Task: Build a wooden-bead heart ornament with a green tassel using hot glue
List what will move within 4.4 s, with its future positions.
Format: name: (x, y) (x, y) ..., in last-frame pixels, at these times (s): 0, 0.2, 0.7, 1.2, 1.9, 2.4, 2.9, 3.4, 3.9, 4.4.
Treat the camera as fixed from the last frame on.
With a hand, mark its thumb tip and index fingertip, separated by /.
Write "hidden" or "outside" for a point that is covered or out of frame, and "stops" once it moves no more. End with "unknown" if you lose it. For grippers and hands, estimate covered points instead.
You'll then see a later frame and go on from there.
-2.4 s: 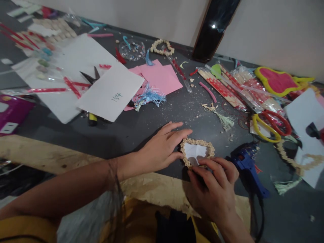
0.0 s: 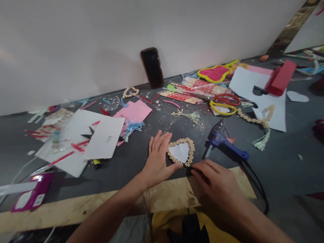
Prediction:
blue hot glue gun: (220, 139) (220, 139) (220, 139) (220, 139) (218, 139) (225, 138) (227, 138) stops
right hand: (195, 170)/(192, 168) (191, 169)/(188, 166) (182, 163)/(181, 161) (182, 161)/(180, 160) (215, 153)/(217, 141) (231, 147)/(231, 134) (188, 162)/(188, 141) (188, 161)/(186, 141) (191, 161)/(191, 137) (192, 157)/(188, 138)

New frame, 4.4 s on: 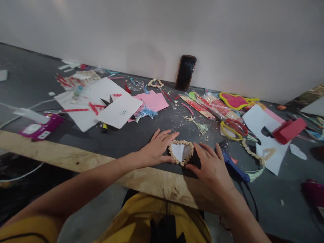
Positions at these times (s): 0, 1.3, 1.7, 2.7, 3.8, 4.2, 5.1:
left hand: (177, 164)/(180, 134) (173, 159)/(174, 131) (174, 159)/(174, 132) (172, 162)/(173, 132) (170, 169)/(170, 149) (168, 165)/(164, 144) (172, 160)/(167, 140)
right hand: (188, 160)/(192, 143) (183, 158)/(187, 141) (182, 157)/(187, 141) (183, 159)/(189, 140) (199, 170)/(186, 150) (198, 169)/(186, 152) (185, 154)/(189, 140)

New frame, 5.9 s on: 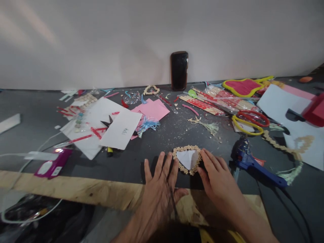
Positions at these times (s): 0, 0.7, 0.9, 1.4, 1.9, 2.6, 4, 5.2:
left hand: (186, 188)/(177, 160) (186, 175)/(176, 150) (186, 168)/(175, 146) (187, 168)/(176, 147) (187, 170)/(176, 146) (185, 166)/(176, 145) (182, 167)/(182, 152) (180, 167)/(185, 165)
right hand: (199, 167)/(198, 149) (203, 167)/(199, 150) (201, 167)/(199, 151) (200, 168)/(198, 151) (199, 171)/(193, 159) (196, 171)/(190, 167) (195, 175)/(193, 164) (203, 175)/(201, 163)

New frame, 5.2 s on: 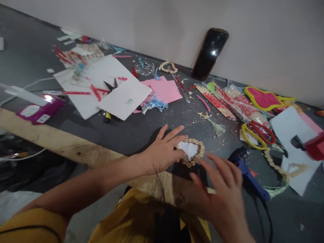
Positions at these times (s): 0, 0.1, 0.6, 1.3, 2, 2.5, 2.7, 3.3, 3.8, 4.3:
blue hot glue gun: (243, 167) (243, 167) (244, 165) (221, 183) (223, 181) (223, 183) (232, 184) (244, 165) stops
left hand: (178, 156)/(183, 155) (178, 157)/(184, 155) (177, 158)/(183, 156) (177, 157)/(180, 156) (177, 154)/(179, 155) (177, 154)/(178, 155) (176, 154)/(181, 153) (181, 154)/(190, 131) stops
right hand: (202, 170)/(204, 159) (222, 174)/(223, 161) (248, 179)/(253, 163) (213, 194)/(207, 183) (213, 191)/(206, 172) (214, 192)/(207, 173) (221, 195)/(213, 182) (237, 170)/(247, 156) (186, 161)/(188, 162) (185, 160)/(186, 160)

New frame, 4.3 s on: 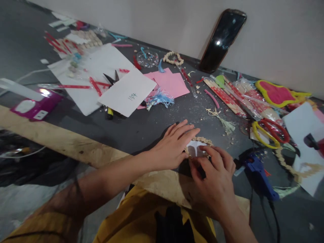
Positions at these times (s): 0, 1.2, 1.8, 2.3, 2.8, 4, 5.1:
blue hot glue gun: (255, 167) (255, 167) (258, 167) (257, 166) (255, 165) (225, 148) (266, 162)
left hand: (186, 153)/(199, 131) (195, 165)/(188, 132) (191, 147)/(192, 124) (182, 138)/(190, 126) (187, 145)/(187, 134) (185, 144)/(186, 134) (179, 137)/(187, 130)
right hand: (194, 160)/(195, 160) (214, 167)/(219, 150) (259, 178)/(271, 162) unknown

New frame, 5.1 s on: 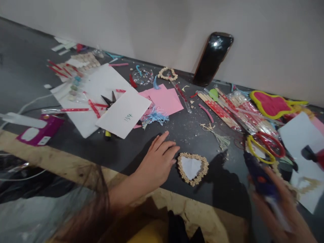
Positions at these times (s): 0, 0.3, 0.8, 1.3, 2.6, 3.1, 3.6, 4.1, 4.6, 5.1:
blue hot glue gun: (260, 180) (248, 193) (296, 214) (304, 224) outside (302, 223) outside (306, 231) stops
wooden-bead piece with green tassel: (299, 190) (299, 190) (299, 190) (299, 190) outside (318, 159) (313, 160) stops
left hand: (172, 158)/(180, 149) (183, 175)/(182, 155) (179, 181)/(182, 158) (178, 175)/(178, 155) outside outside (239, 155)/(260, 139) (185, 185)/(197, 150) (186, 184)/(200, 155) (187, 182)/(199, 154)
right hand: (252, 194)/(258, 169) (250, 202)/(253, 181) (288, 221)/(316, 208) (305, 239)/outside outside (305, 234)/outside (291, 235)/(312, 220) (198, 182)/(210, 160) (197, 181)/(209, 160) unknown

